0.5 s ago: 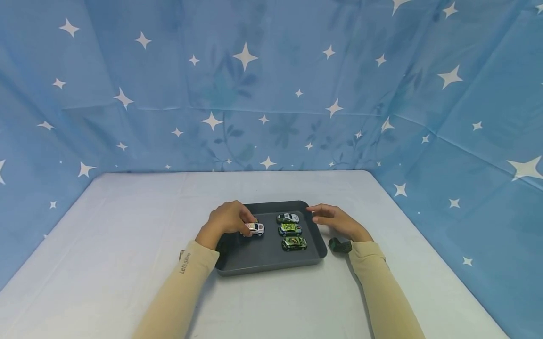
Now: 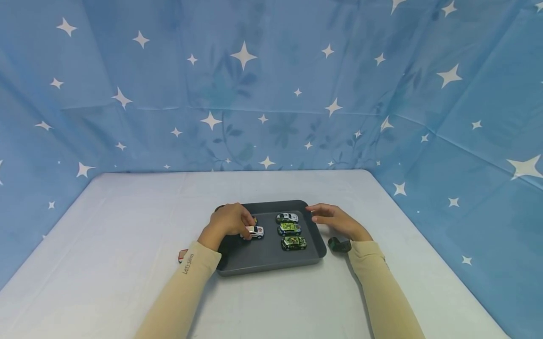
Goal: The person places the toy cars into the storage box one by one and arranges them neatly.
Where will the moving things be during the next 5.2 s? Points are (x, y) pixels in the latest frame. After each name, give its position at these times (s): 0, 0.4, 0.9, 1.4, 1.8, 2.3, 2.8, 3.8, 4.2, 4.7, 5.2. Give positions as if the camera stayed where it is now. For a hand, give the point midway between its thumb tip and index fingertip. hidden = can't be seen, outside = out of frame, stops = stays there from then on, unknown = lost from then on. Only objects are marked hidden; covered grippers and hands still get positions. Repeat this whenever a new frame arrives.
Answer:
red and orange toy car: (182, 255) (182, 255) (182, 255) (182, 255) (182, 255) (182, 255) (182, 255) (182, 255) (182, 255) (196, 256) (196, 255)
left hand: (255, 233) (255, 235) (257, 233) (258, 230) (252, 230) (240, 226) (226, 230) (208, 246) (205, 251) (197, 259) (196, 259)

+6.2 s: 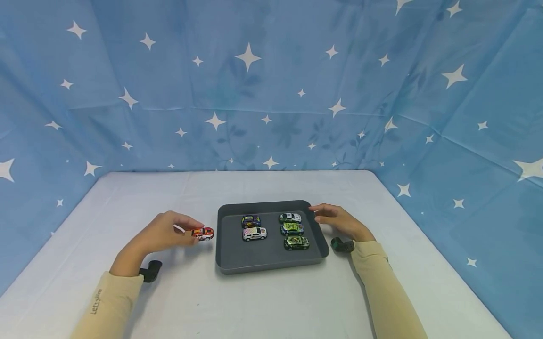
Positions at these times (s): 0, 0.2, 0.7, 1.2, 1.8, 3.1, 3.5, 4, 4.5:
red and orange toy car: (200, 234) (203, 231) (211, 228) (218, 231) (229, 238) (248, 242) (251, 244) (255, 248) (257, 248)
left hand: (204, 237) (206, 234) (215, 233) (223, 234) (234, 240) (253, 246) (256, 247) (260, 250) (262, 248)

